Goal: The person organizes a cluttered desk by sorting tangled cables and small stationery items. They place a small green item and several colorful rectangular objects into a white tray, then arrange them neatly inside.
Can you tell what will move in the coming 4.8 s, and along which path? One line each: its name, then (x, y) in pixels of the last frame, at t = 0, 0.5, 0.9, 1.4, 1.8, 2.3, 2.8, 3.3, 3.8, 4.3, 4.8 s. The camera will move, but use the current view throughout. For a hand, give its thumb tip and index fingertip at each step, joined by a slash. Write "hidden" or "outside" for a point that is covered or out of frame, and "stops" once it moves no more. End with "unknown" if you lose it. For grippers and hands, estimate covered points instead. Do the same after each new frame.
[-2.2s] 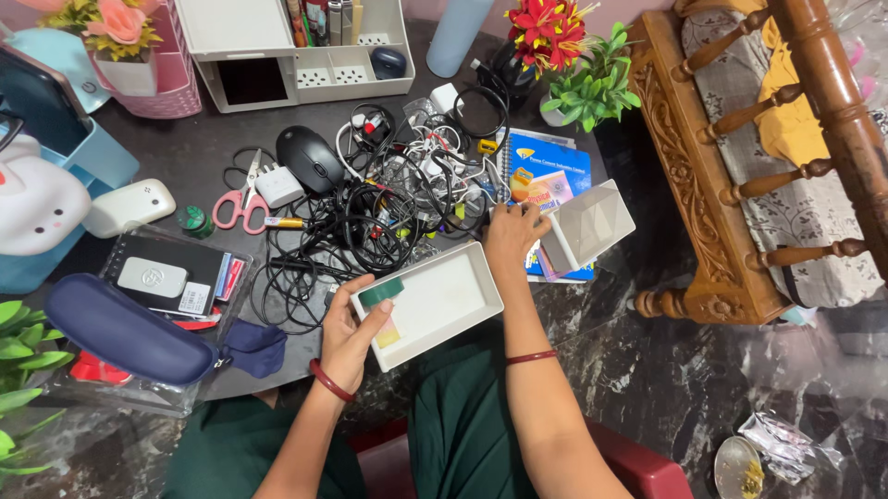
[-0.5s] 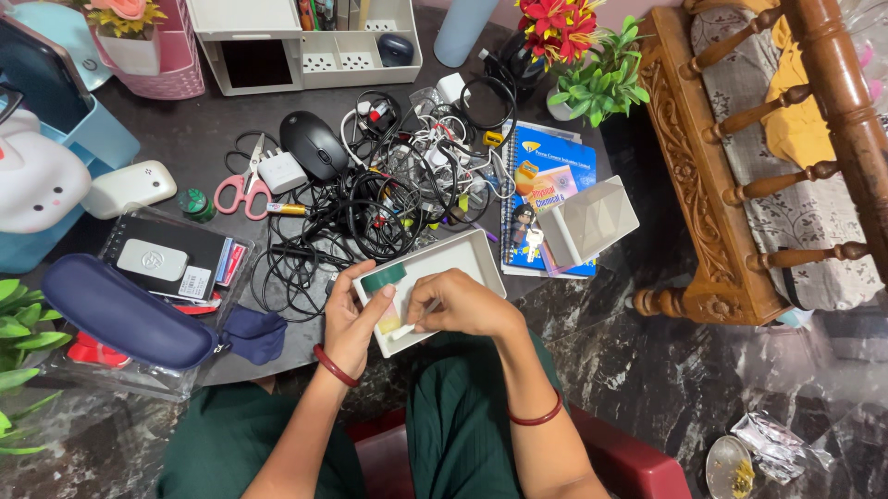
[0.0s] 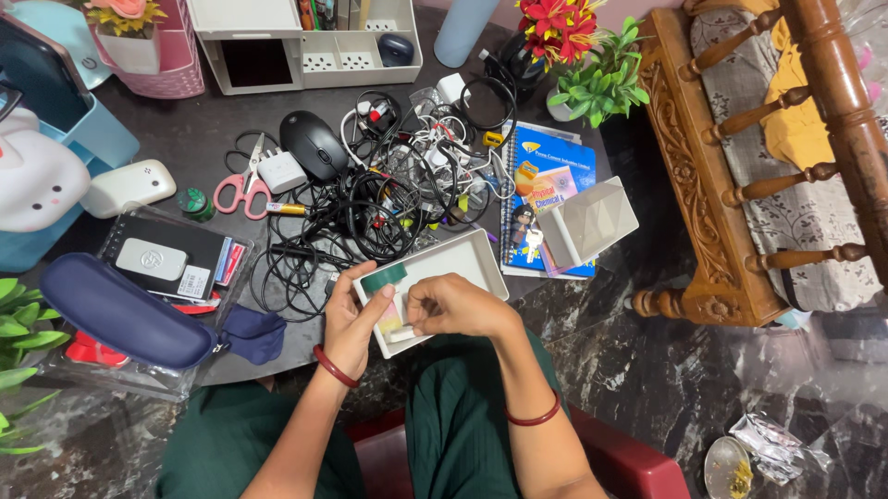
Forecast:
popsicle-shaped eraser: (538, 186) (538, 186) (538, 186) (538, 186) (538, 186) (538, 186) (538, 186) (501, 218) (459, 254) (412, 294) (408, 300)
orange pencil sharpener: (526, 171) (526, 171) (526, 171) (526, 171) (526, 171) (526, 171) (526, 171) (526, 164) (485, 216) (426, 292) (420, 289)
left hand: (387, 291)/(374, 266) (386, 291)/(373, 266) (385, 290)/(374, 266) (371, 284)/(373, 265) (364, 282)/(372, 264) stops
right hand: (418, 333)/(417, 322) (410, 332)/(417, 317) (403, 333)/(409, 292) (410, 331)/(405, 291) (411, 333)/(395, 289) (427, 314)/(416, 285) (543, 203)/(549, 191) (512, 207)/(512, 170) (511, 176)/(513, 170) (428, 313)/(441, 294) (411, 310)/(434, 293)

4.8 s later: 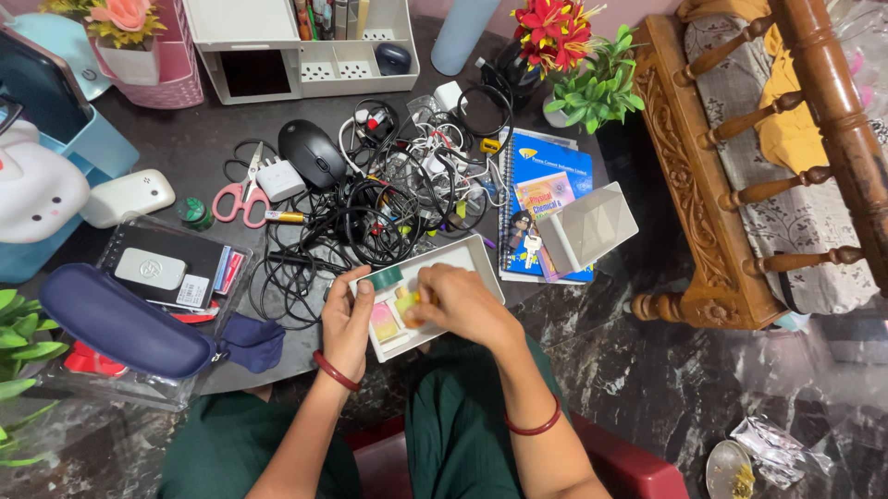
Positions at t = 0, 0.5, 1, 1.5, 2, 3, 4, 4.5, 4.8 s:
popsicle-shaped eraser: (408, 306) (411, 315) (426, 320) stops
right hand: (410, 316)/(433, 299) (404, 323)/(427, 298) (436, 312)/(439, 300) (437, 305)/(434, 296) (422, 315)/(415, 296) (417, 303)/(414, 291) (467, 236)/(457, 212) (477, 235)/(461, 210) (482, 216)/(479, 207)

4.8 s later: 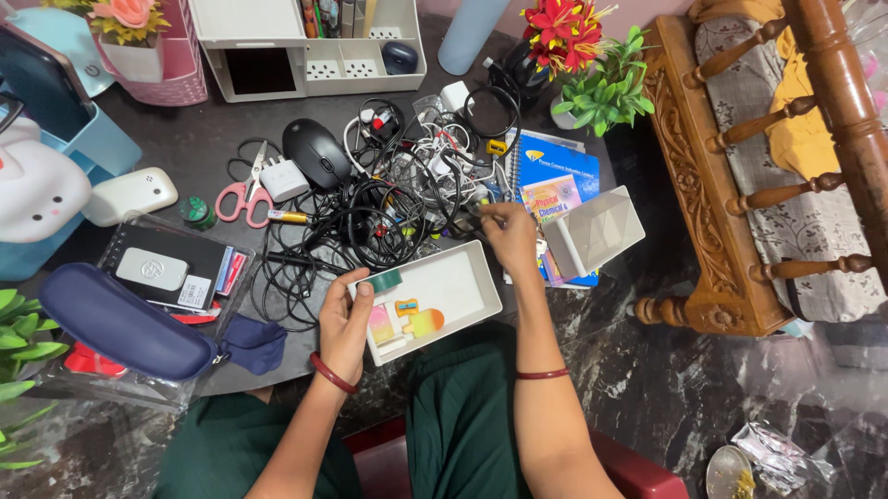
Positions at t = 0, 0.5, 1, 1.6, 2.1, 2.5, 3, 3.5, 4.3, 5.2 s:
small lime-green eraser: hidden (437, 281) (397, 289) stops
small white eraser: hidden hidden hidden hidden hidden hidden (444, 282) (420, 291) stops
right hand: (486, 218)/(483, 208) (456, 288)/(450, 278) (410, 288)/(412, 280) (453, 263)/(445, 253) (485, 212)/(486, 205) (484, 218)/(485, 211) (458, 286)/(454, 279) (426, 293)/(428, 287) (420, 290)/(416, 278) (418, 299)/(423, 296)

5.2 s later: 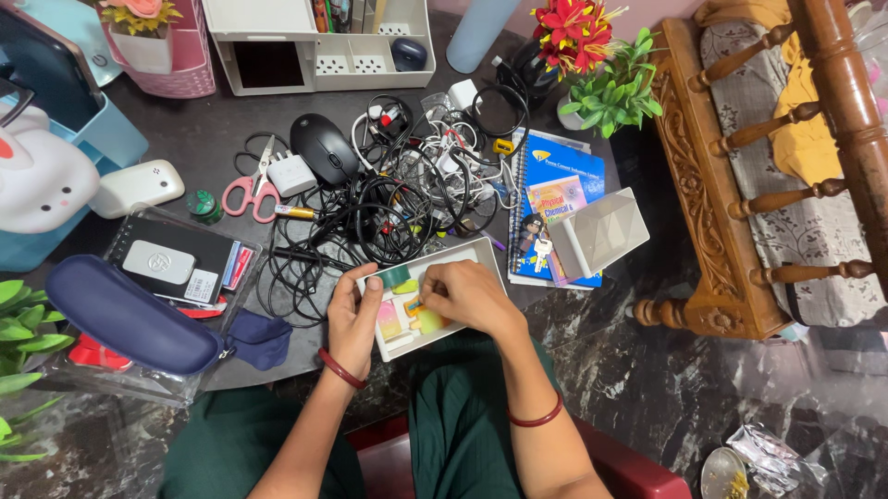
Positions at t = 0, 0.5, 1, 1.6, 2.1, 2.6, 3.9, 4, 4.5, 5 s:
small white eraser: (425, 290) (428, 291) (430, 290) (429, 289) (428, 288) (421, 293) (412, 295) stops
right hand: (426, 298)/(431, 295) (429, 292)/(440, 288) (436, 289)/(441, 280) (435, 298)/(440, 291) (436, 288)/(439, 283) (429, 297)/(423, 291) (424, 294)/(426, 282) (424, 295)/(423, 279) (418, 294)/(415, 278) (482, 248)/(477, 244)

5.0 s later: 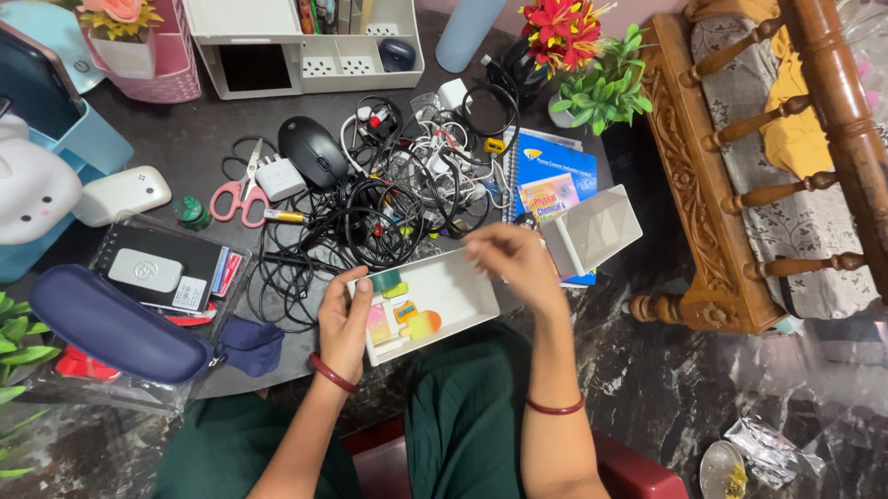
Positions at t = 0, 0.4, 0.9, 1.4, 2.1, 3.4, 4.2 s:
right hand: (472, 248)/(468, 244) (492, 232)/(490, 224) (469, 216)/(473, 204) (470, 214)/(475, 204) (472, 238)/(461, 233) (423, 282)/(420, 280) (422, 289)/(412, 277)

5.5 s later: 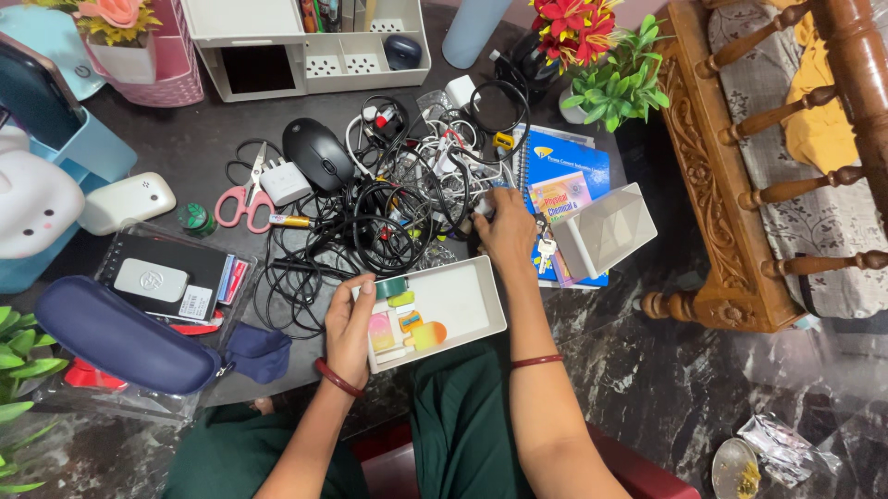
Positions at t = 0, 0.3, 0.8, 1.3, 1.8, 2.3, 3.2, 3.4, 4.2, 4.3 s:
small white tape roll: (484, 204) (494, 208) (430, 294) (423, 299) stops
small purple pen-like stick: (492, 241) (492, 241) (492, 241) (492, 241) (492, 241) (492, 241) (514, 253) (474, 314) (458, 312) (456, 312)
right hand: (475, 215)/(490, 200) (487, 219)/(496, 205) (439, 307)/(430, 284) (436, 308)/(424, 287) (434, 312)/(425, 290) (507, 234)/(502, 223) (527, 269)/(531, 262) (494, 319)/(492, 309) (485, 308)/(484, 309) (482, 305)/(481, 308)

